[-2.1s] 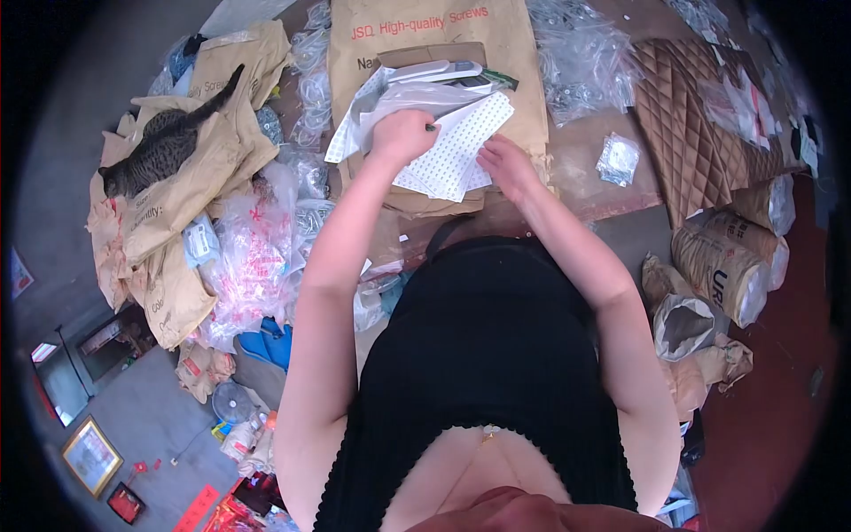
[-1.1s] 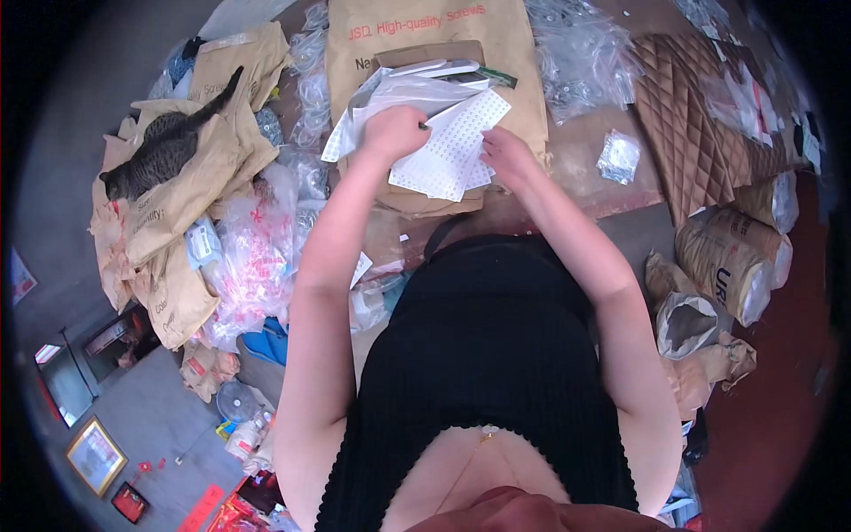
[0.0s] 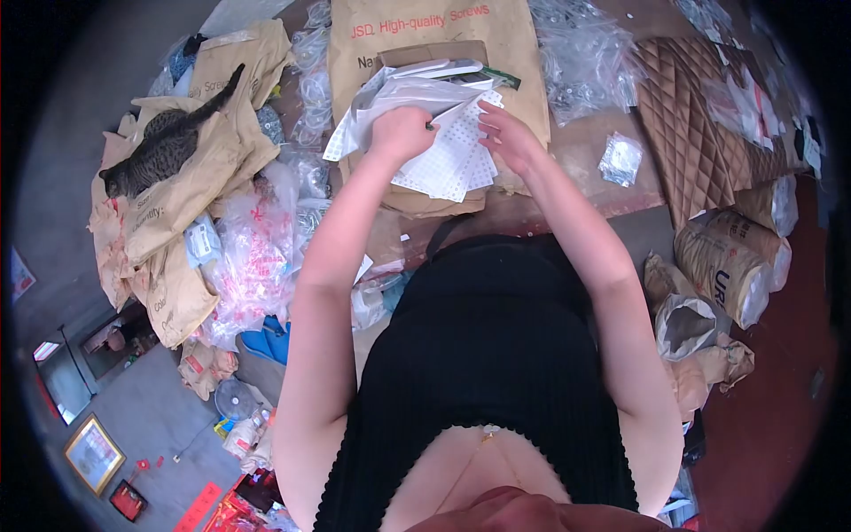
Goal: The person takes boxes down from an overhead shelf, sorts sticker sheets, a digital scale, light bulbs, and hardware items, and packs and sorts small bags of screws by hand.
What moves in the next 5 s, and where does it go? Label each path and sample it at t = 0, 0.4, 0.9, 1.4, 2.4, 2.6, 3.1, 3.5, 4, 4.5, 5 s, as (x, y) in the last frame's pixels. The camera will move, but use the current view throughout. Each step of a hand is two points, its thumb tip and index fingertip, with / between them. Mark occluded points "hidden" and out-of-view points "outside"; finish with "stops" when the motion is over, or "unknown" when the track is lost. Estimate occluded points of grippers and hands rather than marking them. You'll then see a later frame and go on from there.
left hand: (437, 128)/(425, 127) (439, 124)/(426, 126) (437, 123)/(427, 127) (440, 121)/(429, 125) (444, 138)/(429, 130) (447, 146)/(430, 132) (442, 142)/(429, 132) (436, 136)/(427, 128) (436, 136)/(427, 128) (445, 147)/(429, 131) (436, 139)/(428, 131)
right hand: (479, 118)/(479, 107) (487, 130)/(489, 124) (490, 131)/(482, 123) (490, 130)/(482, 122) (486, 120)/(478, 124) (472, 114)/(464, 116) (474, 133)/(468, 134) (467, 152)/(470, 139) (462, 158)/(469, 138) (457, 146)/(470, 118) (488, 141)/(495, 130)

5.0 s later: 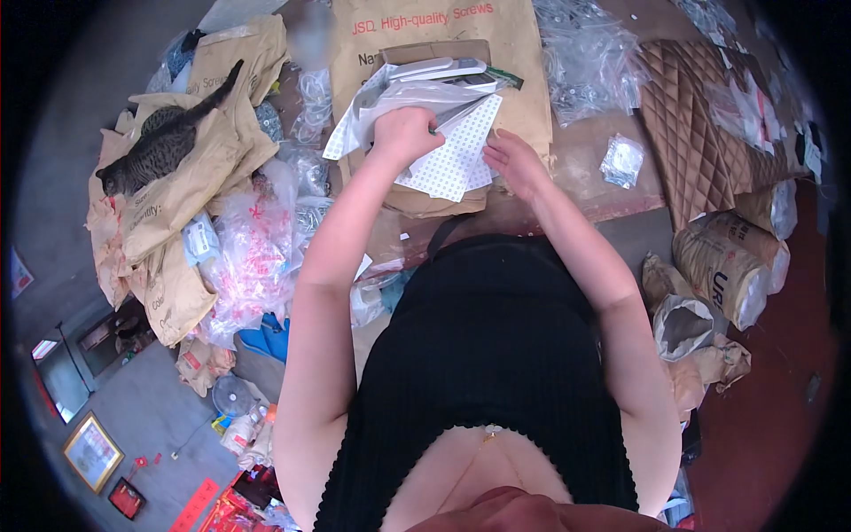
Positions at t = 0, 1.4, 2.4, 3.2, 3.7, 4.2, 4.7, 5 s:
right hand: (490, 141)/(497, 130) (472, 146)/(477, 139) (477, 159)/(484, 145) (471, 150)/(471, 143) (473, 168)/(472, 147) (456, 175)/(450, 167) (454, 176)/(445, 168) (454, 180)/(449, 174)

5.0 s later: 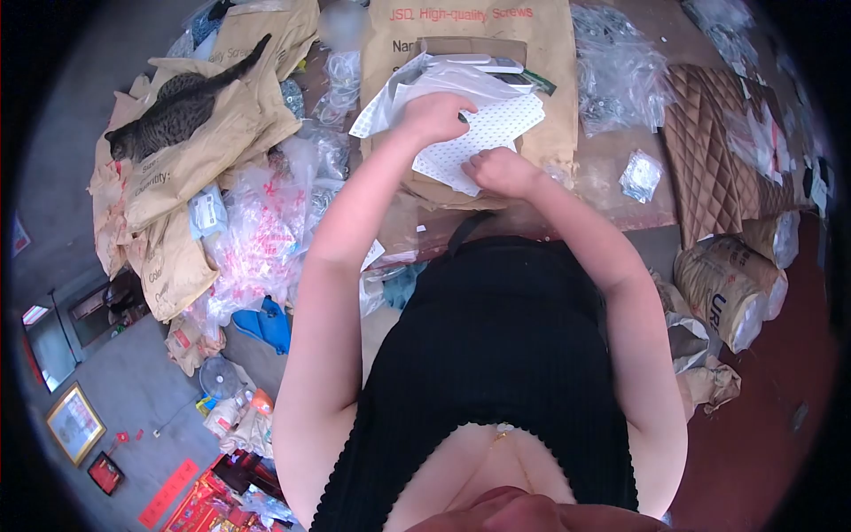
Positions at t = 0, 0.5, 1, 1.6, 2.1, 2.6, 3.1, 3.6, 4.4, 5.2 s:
stack of sticker sheets with plastic sleeve: (452, 89) (455, 86) (457, 86) (454, 86) (453, 84) (449, 80) (454, 74) (457, 72) (447, 75) (447, 74)
white sticker sheet: hidden hidden hidden (483, 144) (494, 141) (519, 136) (556, 161) (575, 171) (582, 165) (582, 165)
left hand: (461, 127)/(473, 111) (461, 125)/(473, 112) (460, 123)/(474, 110) (462, 123)/(475, 109) (461, 121)/(473, 109) (464, 117)/(473, 107) (461, 112)/(473, 90) stops
right hand: (481, 176)/(476, 170) (482, 169)/(480, 165) (482, 159)/(479, 156) (487, 155)/(480, 145) (507, 135)/(507, 130) (555, 185)/(555, 179) (597, 208)/(598, 201) (621, 216)/(621, 205) (493, 170)/(481, 163) (519, 208)/(518, 203)

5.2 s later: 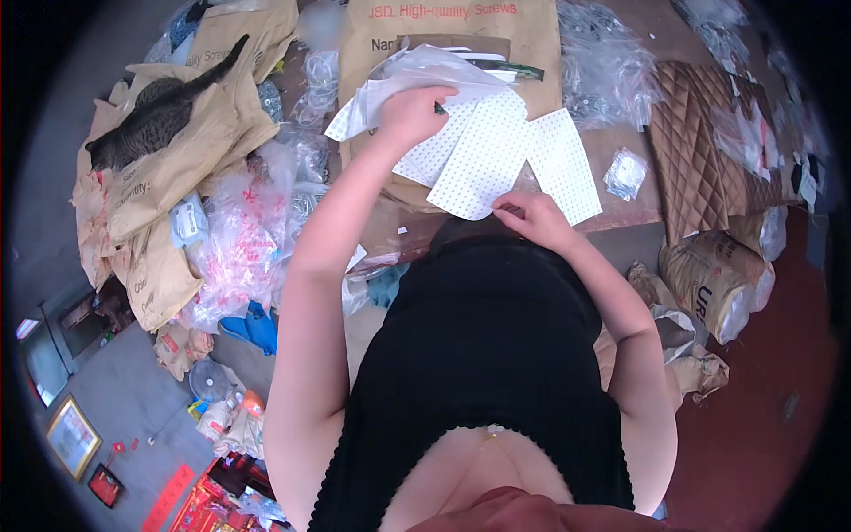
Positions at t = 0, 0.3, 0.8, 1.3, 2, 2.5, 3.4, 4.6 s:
stack of sticker sheets with plastic sleeve: (425, 76) (426, 75) (425, 73) (426, 75) (439, 152) (444, 157) stops
white sticker sheet: (564, 165) (564, 165) (564, 165) (564, 165) (560, 166) (596, 172) (611, 192) (721, 226)
white sticker sheet: (480, 158) (486, 154) (497, 170) (493, 132) (521, 116) stops
left hand: (441, 116)/(453, 94) (440, 115)/(453, 94) (441, 114)/(454, 92) (441, 116)/(454, 93) (456, 184)/(461, 168) (514, 206)/(513, 176) (572, 191)/(568, 170) (689, 259)/(694, 227)
right hand: (500, 212)/(499, 206) (508, 188)/(509, 179) (517, 199)/(516, 194) (496, 161)/(487, 166) (571, 176)/(593, 158) (615, 168)/(610, 160) (619, 230)/(624, 209) (698, 229)/(701, 219)

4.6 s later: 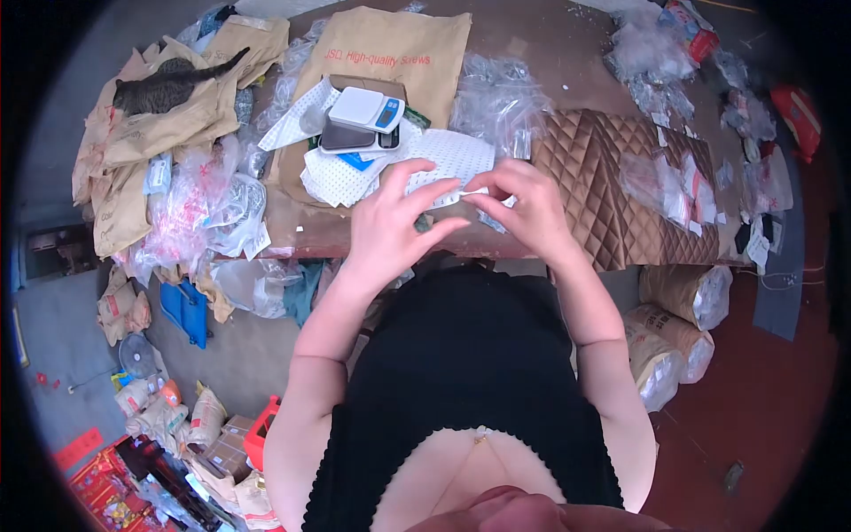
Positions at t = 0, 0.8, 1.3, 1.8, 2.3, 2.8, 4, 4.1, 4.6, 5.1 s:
white sticker sheet: (449, 162) (467, 235) (456, 246) (462, 245) (439, 215) (314, 59) (346, 136) stops
left hand: (456, 220)/(447, 182) (455, 220)/(447, 213) (454, 223)/(447, 218) (452, 223)/(445, 224) (412, 185)/(419, 166) (281, 83)/(286, 74) (498, 208)/(492, 203) (498, 208)/(492, 203) (483, 230)/(499, 215) (479, 239)/(500, 220)
right hand: (477, 198)/(477, 186) (482, 207)/(483, 188) (480, 230)/(464, 212) (472, 230)/(458, 211) (562, 183)/(557, 174) (574, 211)/(569, 202) (557, 242)/(552, 235) (557, 240)/(553, 234) (509, 206)/(517, 200) (509, 203)/(519, 199)

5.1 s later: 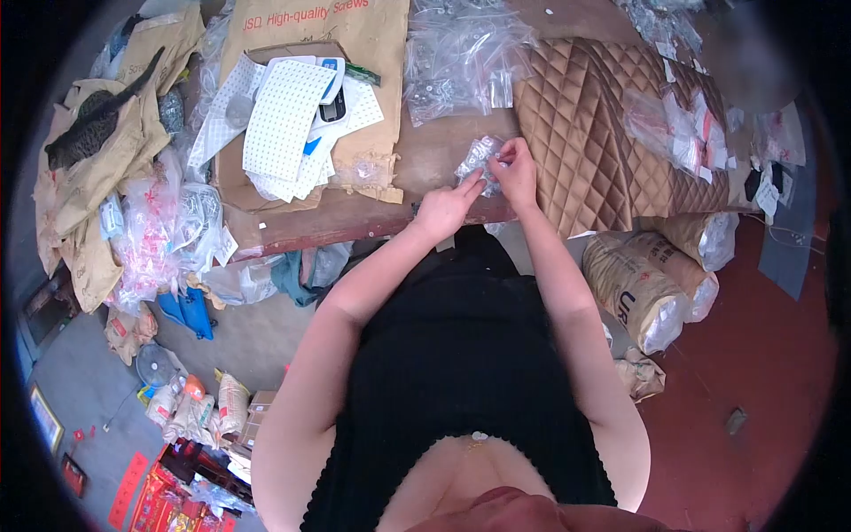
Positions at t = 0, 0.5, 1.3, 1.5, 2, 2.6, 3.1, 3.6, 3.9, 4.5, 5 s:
small clear bags of screws: (481, 165) (485, 166) (486, 169) (486, 171) (484, 171) (484, 174) (484, 174) (484, 173) (485, 172) (511, 156) (505, 155)
small clear plastic bag: hidden hidden hidden hidden hidden hidden hidden hidden hidden (480, 165) (436, 156)
left hand: (460, 208)/(482, 184) (455, 209)/(480, 185) (452, 211)/(478, 187) (453, 211)/(479, 187) (453, 210)/(478, 187) (447, 213)/(469, 192) (447, 215)/(470, 192) (445, 214)/(466, 190) (444, 209)/(459, 183) (460, 200)/(468, 186) (424, 177)/(419, 168)
right hand: (491, 159)/(503, 154) (498, 159)/(515, 143) (500, 171)/(510, 159) (494, 162)/(504, 154) (492, 160)/(502, 153) (474, 165)/(478, 160) (475, 163)/(480, 157) (490, 174)/(502, 158) (487, 181)/(491, 160) (505, 186)/(503, 157) (507, 184)/(504, 155)

